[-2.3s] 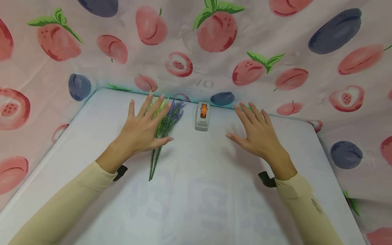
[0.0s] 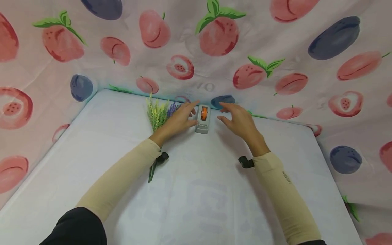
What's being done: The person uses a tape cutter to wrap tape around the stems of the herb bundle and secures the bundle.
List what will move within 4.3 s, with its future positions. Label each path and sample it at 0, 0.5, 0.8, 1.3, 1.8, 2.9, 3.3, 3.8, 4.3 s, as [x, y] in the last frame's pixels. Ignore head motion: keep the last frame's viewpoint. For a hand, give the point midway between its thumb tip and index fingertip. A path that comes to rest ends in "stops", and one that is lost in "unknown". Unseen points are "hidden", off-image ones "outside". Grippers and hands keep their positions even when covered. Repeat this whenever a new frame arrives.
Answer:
right hand: [219, 111] [218, 111] [217, 110] [213, 110] [206, 111] stops

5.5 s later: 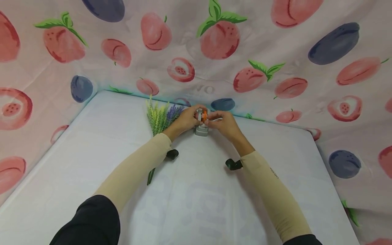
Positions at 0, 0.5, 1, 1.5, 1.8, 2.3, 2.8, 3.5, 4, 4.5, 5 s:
clear tape strip: hidden hidden [204, 124] [203, 125] [203, 125] [203, 127] [202, 130] [202, 132] [202, 136] [202, 138] [202, 139]
right hand: [207, 121] [207, 123] [207, 125] [206, 127] [206, 129] [206, 132] [206, 134] [204, 140] [202, 146] [202, 150] [201, 153]

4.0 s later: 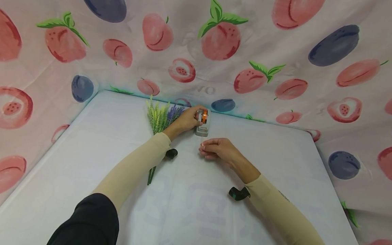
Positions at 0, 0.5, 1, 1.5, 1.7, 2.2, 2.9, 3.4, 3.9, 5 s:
clear tape strip: [202, 136] [202, 139] [202, 140] [202, 141] [202, 142] [202, 143] [201, 146] stops
left hand: [206, 117] [207, 117] [207, 117] [206, 117] [206, 117] [206, 117] [206, 117] [199, 113] [184, 123] [163, 151]
right hand: [202, 146] [203, 150] [202, 153] [201, 158] [200, 160] [201, 163] [199, 171] stops

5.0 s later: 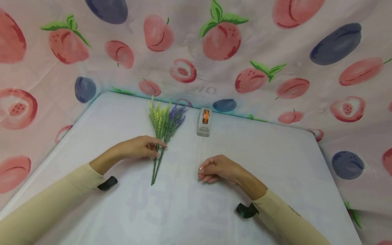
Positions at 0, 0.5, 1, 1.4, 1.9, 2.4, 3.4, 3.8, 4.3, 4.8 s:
green and purple herb bundle: [163, 136] [163, 135] [166, 136] [171, 135] [196, 135] [218, 144] [223, 152] [222, 152] [229, 157] [231, 162]
left hand: [165, 151] [164, 152] [160, 146] [165, 153] [184, 153] [196, 160] [198, 162] [198, 157] stops
right hand: [201, 172] [201, 172] [200, 172] [199, 173] [199, 173] [199, 176] [200, 163] [200, 160] [201, 164] [210, 163]

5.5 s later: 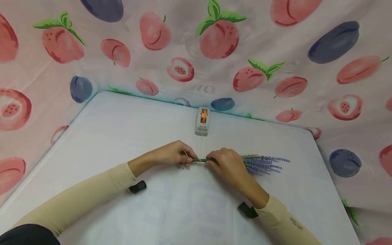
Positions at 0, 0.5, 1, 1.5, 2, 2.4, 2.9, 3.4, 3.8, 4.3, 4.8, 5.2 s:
green and purple herb bundle: [232, 163] [231, 161] [229, 160] [228, 157] [229, 156] [228, 157] [230, 154] [228, 150] [227, 149] [228, 146] stops
left hand: [195, 160] [194, 155] [194, 156] [195, 152] [194, 149] [194, 151] [194, 148] [195, 147] [195, 145] [196, 142] stops
right hand: [208, 161] [209, 160] [209, 159] [209, 154] [209, 154] [209, 154] [209, 150] [210, 149] [209, 147] [211, 145] stops

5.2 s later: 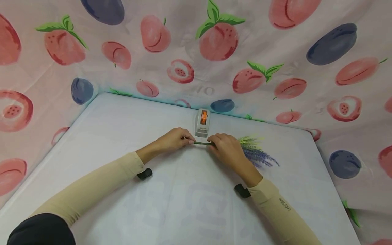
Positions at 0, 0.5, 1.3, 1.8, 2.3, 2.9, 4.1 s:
green and purple herb bundle: [228, 147] [229, 145] [227, 143] [227, 141] [227, 138] [228, 139] [229, 136]
left hand: [195, 142] [195, 140] [194, 140] [194, 137] [193, 135] [195, 133] [199, 130]
right hand: [209, 144] [209, 142] [208, 141] [209, 139] [210, 137] [209, 135] [207, 132]

